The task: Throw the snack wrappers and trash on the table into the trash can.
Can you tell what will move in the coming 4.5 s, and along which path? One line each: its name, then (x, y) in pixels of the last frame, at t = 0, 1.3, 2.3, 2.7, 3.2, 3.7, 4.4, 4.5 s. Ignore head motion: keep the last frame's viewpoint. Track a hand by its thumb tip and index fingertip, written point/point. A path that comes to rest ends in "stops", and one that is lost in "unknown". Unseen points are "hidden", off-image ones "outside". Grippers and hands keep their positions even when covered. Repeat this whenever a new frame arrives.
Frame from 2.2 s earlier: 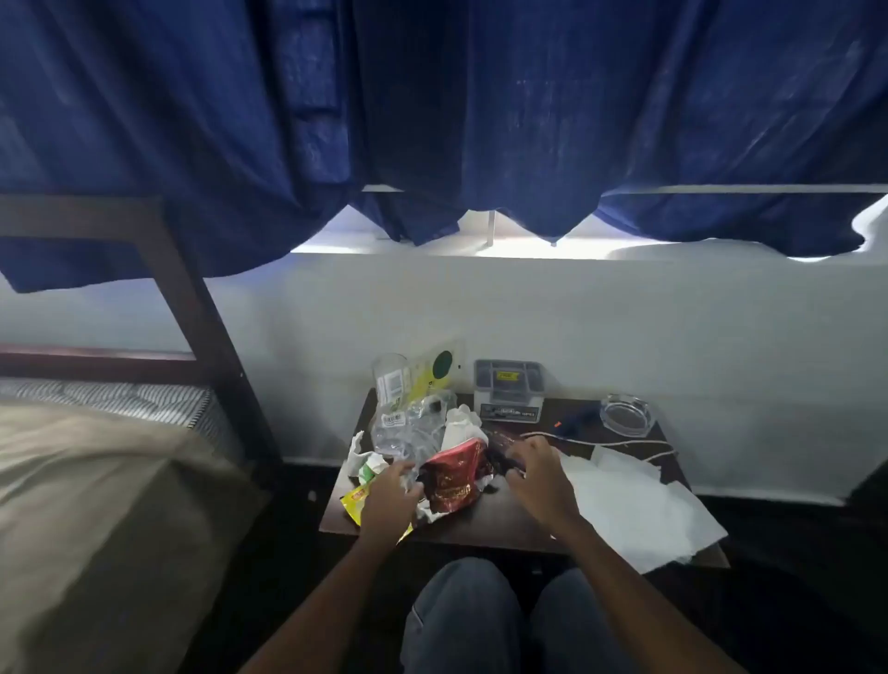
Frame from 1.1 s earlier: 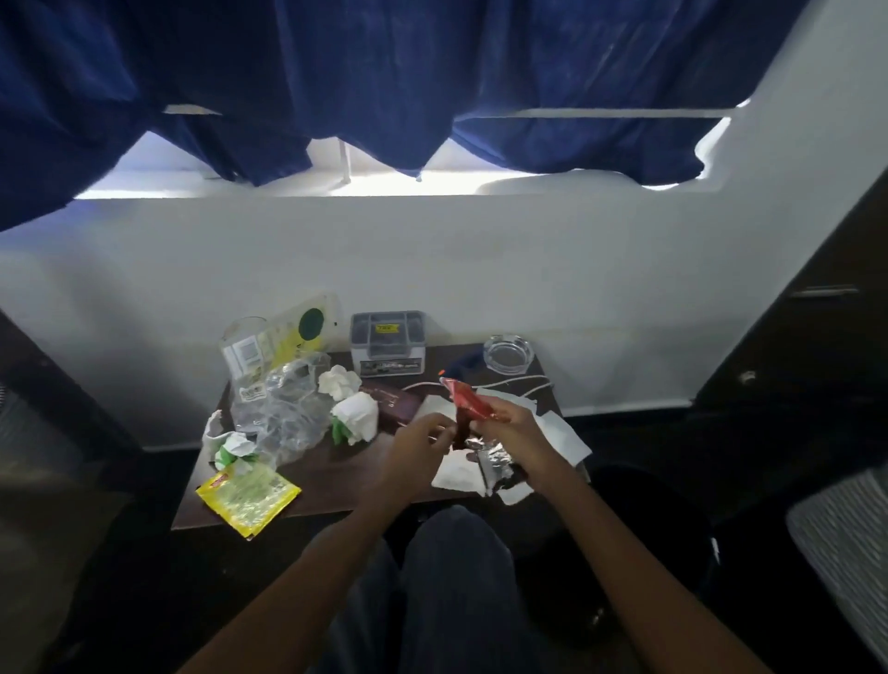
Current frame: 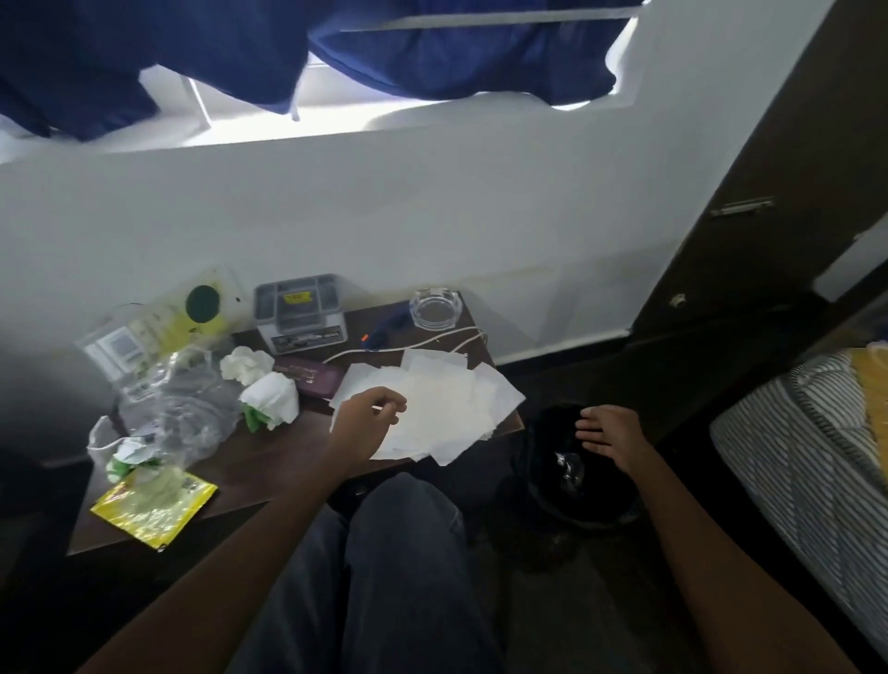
large white and green crumpled wrapper: (269, 400) (320, 395) (599, 443) hidden hidden hidden hidden hidden
small crumpled white tissue: hidden hidden (276, 424) (276, 424) (277, 425) (240, 446) (246, 435) (261, 430)
crumpled white tissue ball: (246, 364) (246, 364) (246, 364) (246, 364) (246, 364) (247, 368) (292, 359) (324, 359)
left hand: (386, 406)/(405, 407) (273, 413)/(286, 406) (381, 404)/(398, 410) (329, 435)/(348, 426) (279, 437)/(281, 427) (249, 453)/(228, 429) (252, 443)/(241, 435) (265, 440)/(253, 435)
right hand: (587, 414)/(580, 418) (353, 403)/(349, 389) (600, 446)/(613, 422) (535, 421)/(528, 422) (380, 407)/(369, 411) (249, 370)/(264, 344) (293, 361)/(296, 353) (324, 362)/(327, 356)

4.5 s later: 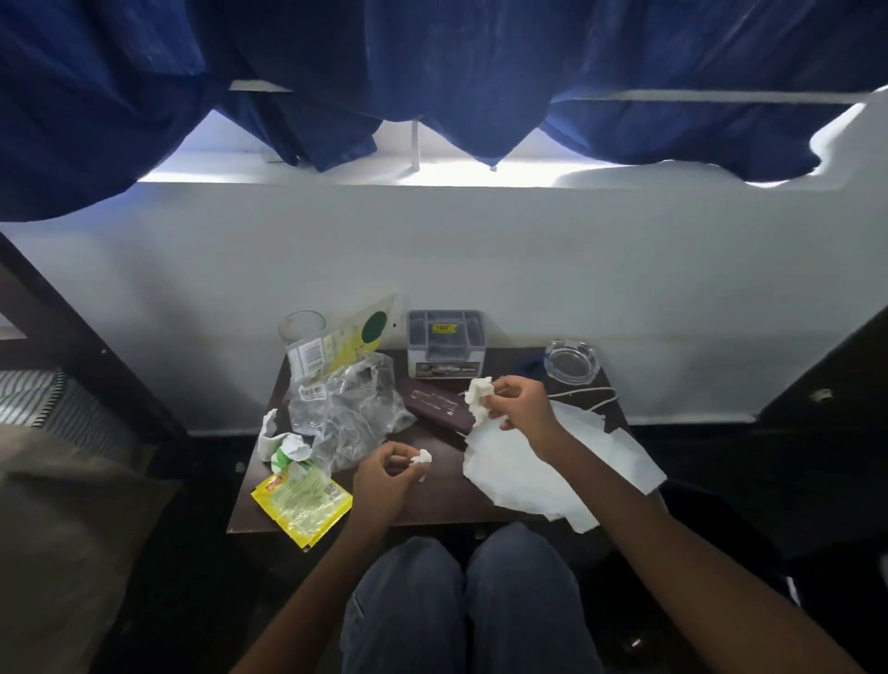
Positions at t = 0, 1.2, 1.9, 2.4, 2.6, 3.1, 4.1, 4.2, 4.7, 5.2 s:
small crumpled white tissue: (420, 457) (600, 482) (749, 573) hidden hidden hidden hidden hidden hidden hidden
yellow snack packet: (301, 503) (301, 503) (301, 503) (301, 503) (309, 501) (323, 508) (558, 455) (593, 467) (728, 545) (682, 588)
left hand: (424, 468)/(419, 462) (619, 488)/(610, 476) (560, 444)/(568, 448) (382, 451)/(391, 451) (283, 507)/(267, 517) (323, 539)/(317, 535) (564, 504)/(558, 492) (608, 510)/(602, 497) (636, 491)/(645, 495) (558, 454)/(575, 460)
right hand: (485, 402)/(486, 396) (644, 502)/(625, 466) (770, 523)/(756, 494) (563, 452)/(552, 442) (488, 461)/(477, 456) (448, 474)/(437, 470) (625, 475)/(616, 475) (651, 491)/(642, 490) (789, 583)/(784, 577) (742, 541)/(728, 536)

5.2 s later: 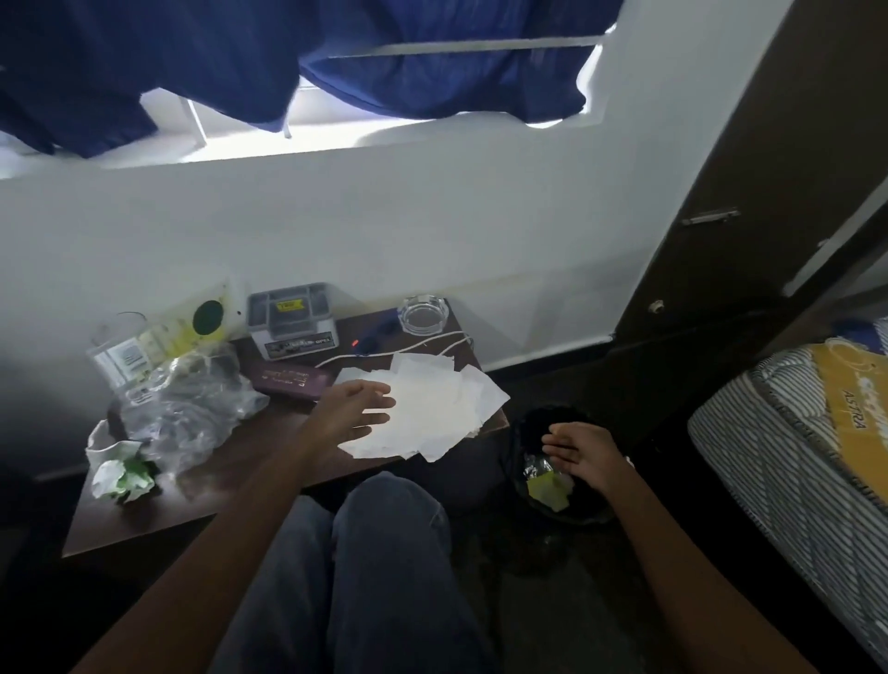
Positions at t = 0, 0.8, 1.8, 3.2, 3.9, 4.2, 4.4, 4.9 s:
small green and white crumpled wrapper: (124, 479) (117, 483) (264, 455) (413, 405) hidden hidden hidden hidden
white wrapper with green marks: (104, 445) (104, 445) (104, 445) (340, 397) (455, 429) (469, 428) (488, 424) (560, 476)
left hand: (378, 394)/(393, 395) (123, 494)/(124, 471) (254, 443)/(251, 393) (328, 409)/(324, 400) (444, 430)/(442, 425) (456, 422)/(456, 419) (464, 418)/(467, 413) (407, 407)/(429, 407)
right hand: (555, 432)/(547, 431) (345, 404)/(337, 411) (246, 446)/(242, 436) (418, 405)/(410, 388) (537, 429)/(535, 414) (478, 436)/(472, 411) (504, 436)/(500, 416) (569, 457)/(569, 451)

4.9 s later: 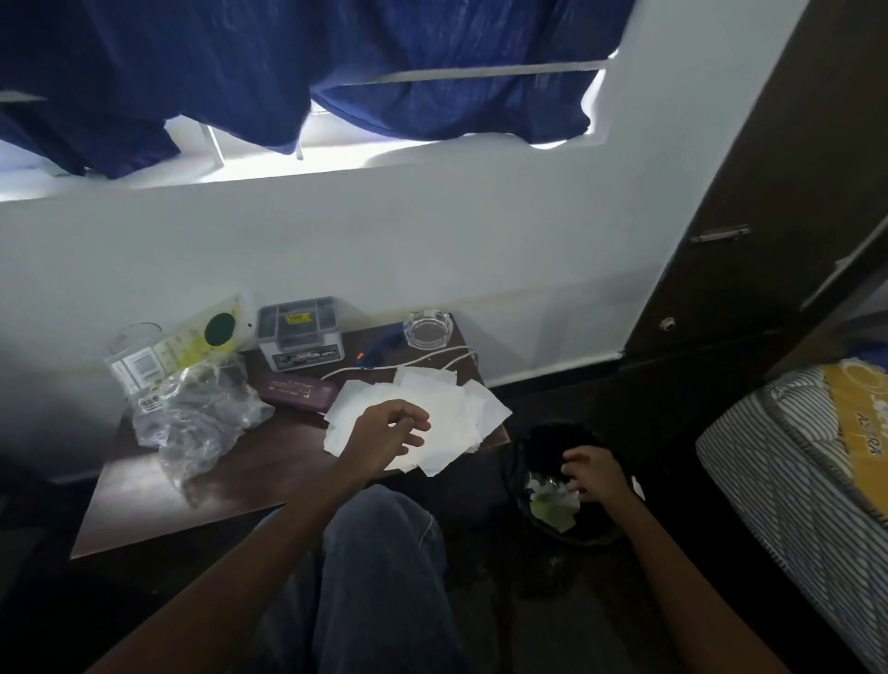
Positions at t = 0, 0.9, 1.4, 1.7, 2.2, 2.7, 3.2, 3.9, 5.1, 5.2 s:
clear plastic bag: (201, 417) (206, 407) (253, 446) (272, 442) (309, 434) (437, 404) (568, 425) (549, 490) stops
clear and yellow dry fruit pouch: (180, 347) (180, 347) (180, 347) (180, 347) (180, 347) (180, 347) (180, 347) (180, 347) (227, 398) (243, 415)
left hand: (404, 419)/(426, 420) (203, 419)/(149, 410) (215, 463)/(198, 460) (232, 460)/(226, 463) (281, 447)/(285, 406) (411, 386)/(405, 377) (450, 389)/(461, 387) (376, 388)/(387, 385) (199, 405)/(200, 388) (194, 404)/(194, 388)
right hand: (568, 474)/(569, 468) (344, 446)/(334, 447) (326, 460)/(319, 459) (319, 458)/(308, 433) (302, 483)/(277, 383) (444, 412)/(430, 396) (565, 431)/(563, 420) (549, 426)/(541, 422) (318, 406)/(306, 390) (297, 405)/(298, 372)

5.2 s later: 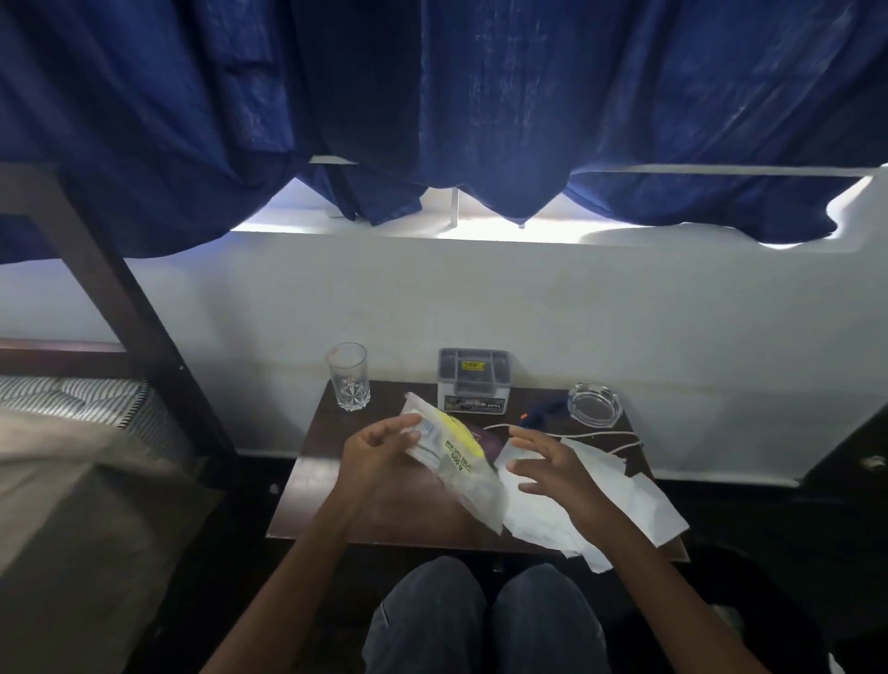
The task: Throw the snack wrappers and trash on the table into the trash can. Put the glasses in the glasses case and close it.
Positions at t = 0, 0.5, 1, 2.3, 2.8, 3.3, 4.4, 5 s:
clear and yellow dry fruit pouch: (455, 459) (502, 477) (533, 483) (739, 518) (720, 623) (701, 658) outside outside
left hand: (419, 437)/(422, 422) (460, 462)/(464, 458) (549, 514)/(527, 437) (742, 512)/(741, 490) (683, 481)/(695, 480) (640, 464)/(651, 464) (554, 441)/(571, 437) (445, 449)/(468, 447)
right hand: (503, 462)/(504, 429) (496, 477)/(489, 437) (541, 479)/(536, 468) (760, 545)/(764, 534) (731, 633)/(730, 640) (720, 652)/(729, 653) (671, 497)/(660, 494) (539, 479)/(525, 483)

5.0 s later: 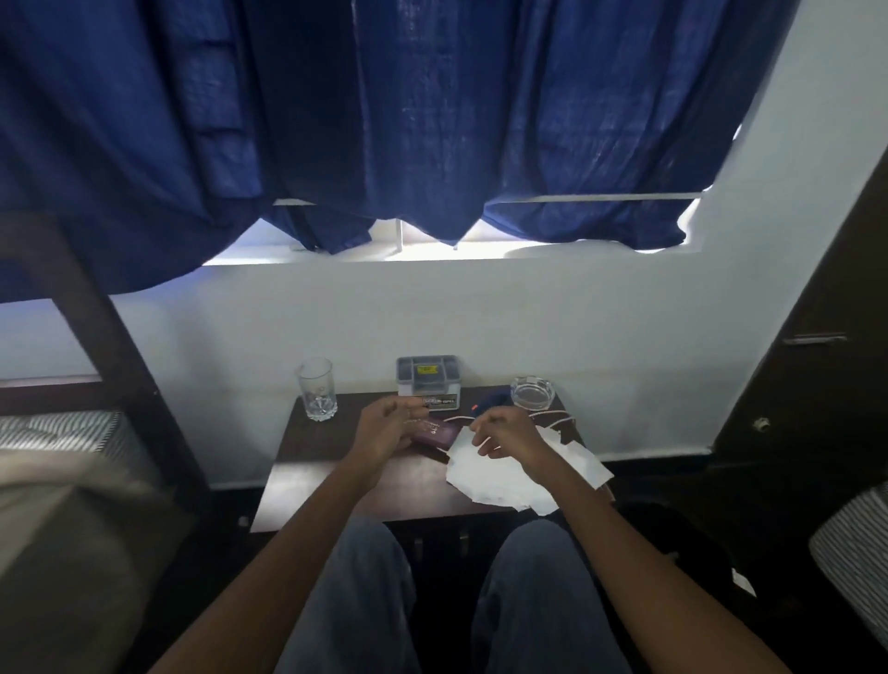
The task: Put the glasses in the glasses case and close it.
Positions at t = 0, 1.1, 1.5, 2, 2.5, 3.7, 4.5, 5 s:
maroon glasses case: (436, 432) (411, 425) (396, 419) (382, 426) (380, 431) (391, 397) (396, 459) (386, 474)
left hand: (406, 409)/(423, 405) (398, 420)/(410, 406) (371, 404)/(351, 409) (379, 391)/(381, 399) (393, 397)/(377, 396) (371, 394)/(371, 394) (360, 439)/(352, 440) (362, 458)/(349, 454)
right hand: (482, 429)/(471, 434) (417, 431)/(421, 394) (399, 411)/(403, 402) (384, 416)/(382, 417) (381, 424)/(381, 416) (416, 388)/(411, 392) (411, 415)/(414, 434) (407, 434)/(414, 440)

